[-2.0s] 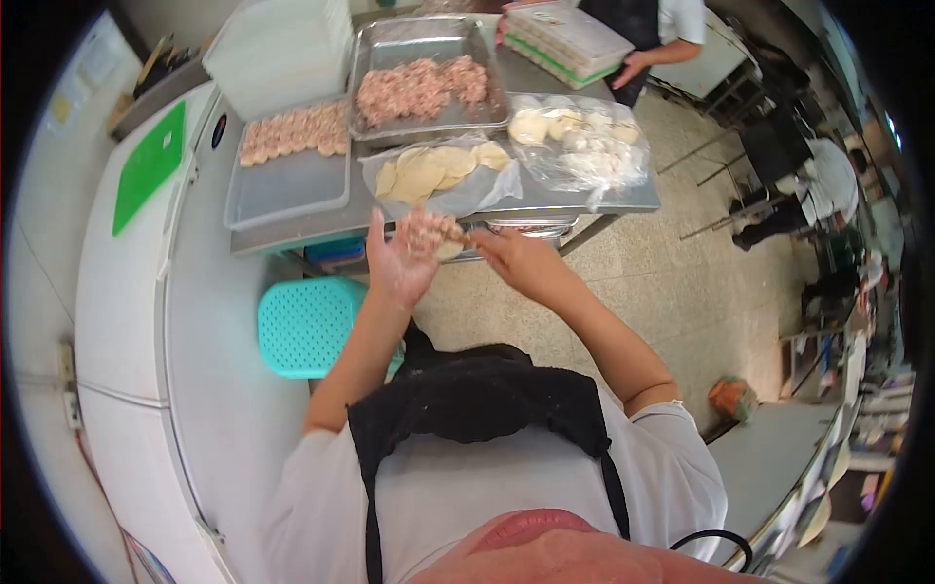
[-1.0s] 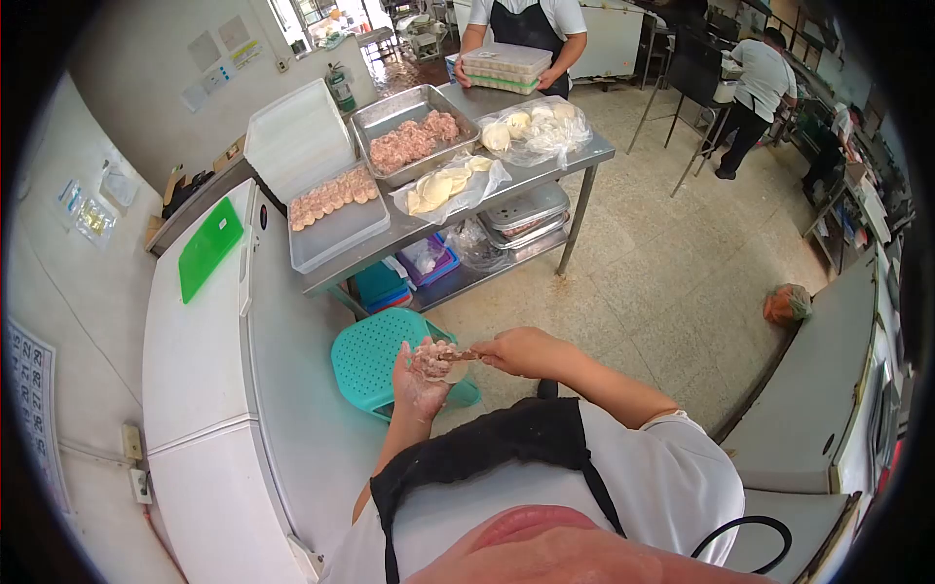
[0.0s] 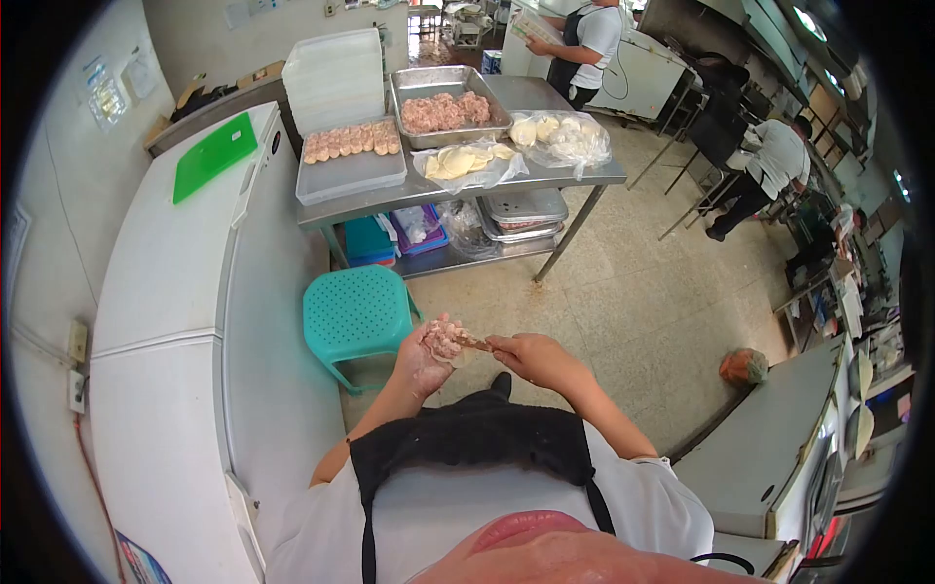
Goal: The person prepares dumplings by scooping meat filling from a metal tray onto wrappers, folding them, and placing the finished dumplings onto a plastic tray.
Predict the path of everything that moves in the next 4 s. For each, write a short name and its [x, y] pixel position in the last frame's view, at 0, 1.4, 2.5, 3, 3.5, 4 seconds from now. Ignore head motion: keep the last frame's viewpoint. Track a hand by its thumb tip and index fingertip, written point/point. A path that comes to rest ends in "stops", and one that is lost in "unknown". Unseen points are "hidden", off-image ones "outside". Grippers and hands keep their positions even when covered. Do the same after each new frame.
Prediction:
wooden spatula: [472, 342] [579, 231] [453, 110] [452, 109] [467, 93] [457, 92]
dumpling wrapper with meat filling: [443, 340] [555, 226] [432, 102] [427, 101] [438, 94] [439, 76]
left hand: [427, 319]/[442, 311] [530, 211]/[547, 213] [411, 97]/[426, 98] [400, 97]/[416, 98] [410, 90]/[429, 94] [442, 86]/[434, 78]
right hand: [498, 351]/[490, 339] [595, 235]/[586, 228] [466, 112]/[461, 104] [465, 111]/[461, 107] [479, 95]/[473, 92] [471, 88]/[469, 99]

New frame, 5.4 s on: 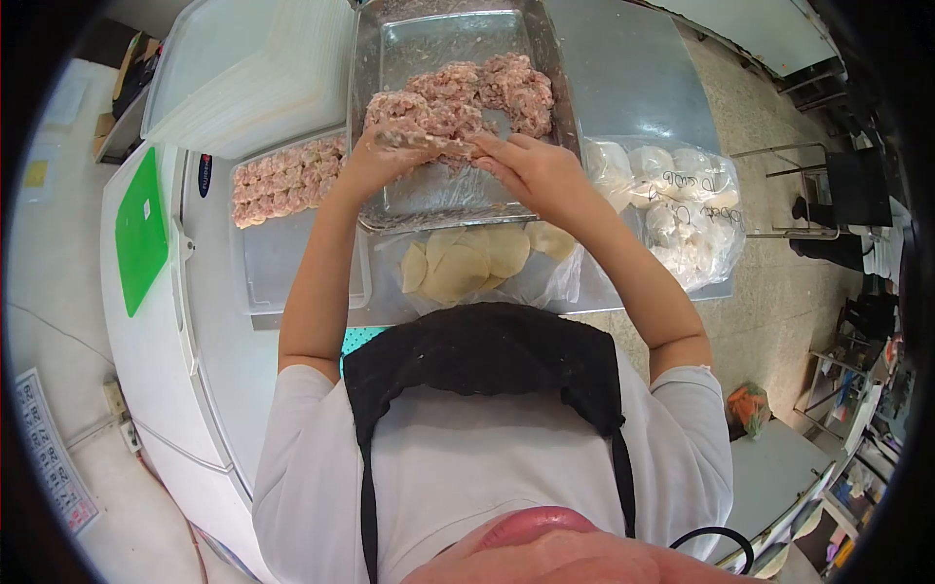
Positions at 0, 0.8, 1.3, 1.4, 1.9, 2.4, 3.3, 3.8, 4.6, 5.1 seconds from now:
wooden spatula: [450, 147] [429, 180] [480, 131] [473, 137] [477, 136] [489, 58] [481, 67] hidden hidden [504, 98]
dumpling wrapper with meat filling: [405, 142] [354, 180] [269, 222] [285, 234] [313, 212] stops
left hand: [437, 151]/[424, 142] [372, 203]/[356, 179] [279, 236]/[261, 215] [293, 241]/[273, 217] [320, 218]/[292, 185] [382, 153]/[340, 128] [345, 171]/[330, 133] [348, 170]/[331, 135] [355, 174]/[333, 139] [358, 172]/[335, 139]
right hand: [492, 161]/[486, 138] [444, 195]/[440, 159] [483, 153]/[488, 137] [483, 153]/[489, 137] [490, 151]/[493, 141] [507, 45]/[522, 51] [481, 68]/[520, 60] [448, 164]/[469, 146] [483, 149]/[492, 150] [530, 112]/[539, 112]

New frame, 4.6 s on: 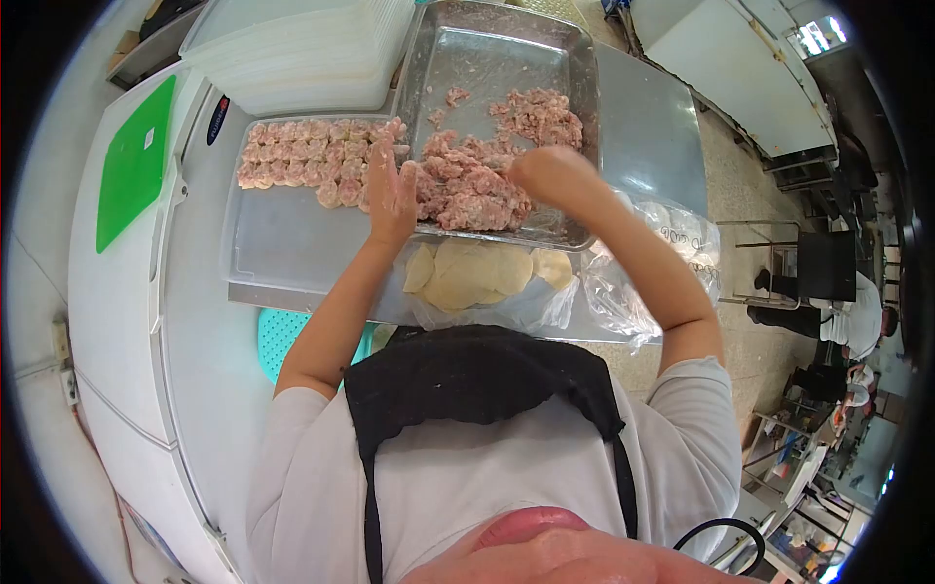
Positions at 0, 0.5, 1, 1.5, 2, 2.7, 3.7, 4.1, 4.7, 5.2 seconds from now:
wooden spatula: hidden [545, 131] [546, 125] [529, 132] [533, 151] [538, 181] [574, 110] [565, 108] [549, 115] [484, 102]
right hand: [522, 172]/[527, 174] [565, 149]/[572, 151] [569, 116]/[580, 119] [553, 129]/[553, 133] [537, 185]/[542, 190] [578, 185]/[581, 190] [580, 137]/[581, 139] [575, 130]/[573, 122] [568, 145]/[563, 134] [515, 112]/[503, 101]

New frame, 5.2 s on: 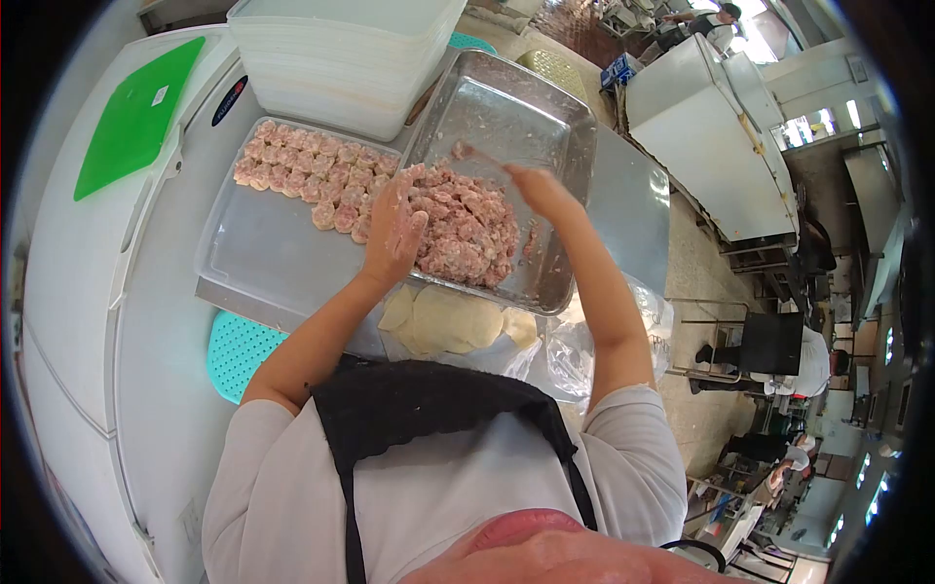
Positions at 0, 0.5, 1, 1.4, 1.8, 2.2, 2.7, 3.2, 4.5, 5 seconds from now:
wooden spatula: [489, 161] [494, 193] [567, 186] [531, 263] [540, 265] [519, 265] [524, 262] [545, 283] [534, 178] [451, 185]
right hand: [515, 176]/[506, 164] [527, 191]/[513, 178] [580, 206]/[582, 206] [558, 297]/[554, 293] [548, 297]/[546, 299] [538, 290]/[537, 289] [541, 291]/[536, 287] [557, 314]/[555, 315] [557, 200]/[555, 201] [498, 191]/[494, 193]

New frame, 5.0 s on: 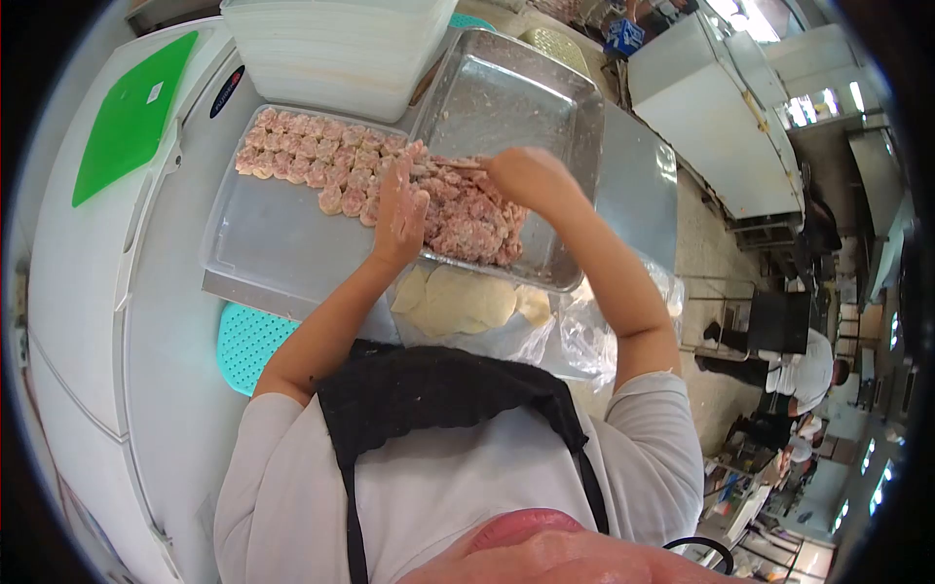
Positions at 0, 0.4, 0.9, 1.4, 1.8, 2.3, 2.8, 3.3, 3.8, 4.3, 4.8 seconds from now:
wooden spatula: [460, 164] [466, 242] [518, 199] [513, 292] [592, 317] [627, 311] [662, 288] [498, 241] [456, 236] [492, 234] [516, 243]
round dumpling wrapper: hidden hidden hidden hidden hidden hidden [473, 303] [441, 296] [385, 300] [422, 231] [462, 222]
small stack of dumpling wrappers: [533, 304] [533, 304] [533, 304] [538, 304] [602, 342] [632, 338] [644, 343] hidden hidden hidden hidden
left hand: [426, 190]/[416, 144] [421, 188]/[415, 141] [439, 238]/[438, 211] [493, 325]/[498, 320] [499, 304]/[499, 297] [484, 316]/[486, 300] [483, 303]/[475, 293] [436, 287]/[440, 277] [380, 293]/[388, 278] [392, 190]/[425, 186] [404, 172]/[465, 175]
right hand: [509, 169]/[505, 171] [509, 240]/[524, 242] [557, 202]/[569, 206] [537, 315]/[543, 303] [611, 343]/[613, 336] [629, 344]/[630, 328] [670, 322]/[668, 308] [528, 244]/[536, 245] [473, 230]/[490, 238] [503, 242]/[490, 253] [555, 272]/[554, 252]

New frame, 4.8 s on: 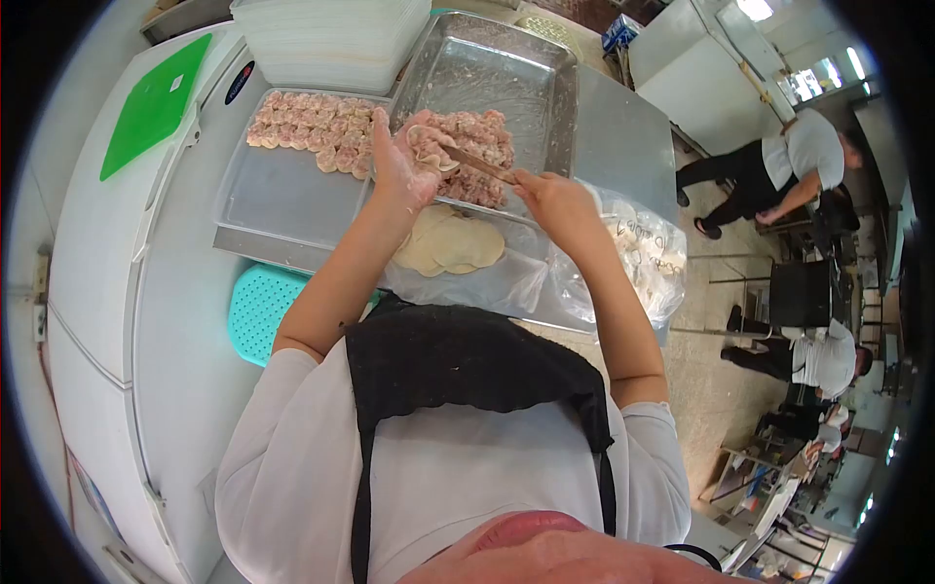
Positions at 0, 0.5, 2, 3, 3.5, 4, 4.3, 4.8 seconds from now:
wooden spatula: [479, 164] [552, 172] [526, 161] [492, 230] [520, 196] [495, 197] [506, 195] [443, 186]
round dumpling wrapper: [428, 149] [499, 151] [442, 162] [304, 163] [315, 158] stops
round dumpling wrapper: hidden hidden hidden [400, 234] [400, 234] [418, 221] [388, 224] [359, 216]
left hand: [374, 110]/[429, 111] [513, 165]/[493, 101] [458, 191]/[444, 148] [313, 166]/[291, 127] [355, 179]/[354, 149] [422, 215]/[417, 205] [393, 214]/[390, 208] [349, 197]/[357, 192]
right hand: [519, 187]/[519, 172] [583, 195]/[569, 187] [576, 196]/[564, 175] [501, 276]/[499, 264] [537, 198]/[548, 206] [513, 194]/[519, 204] [520, 196]/[529, 198] [466, 187]/[476, 188]

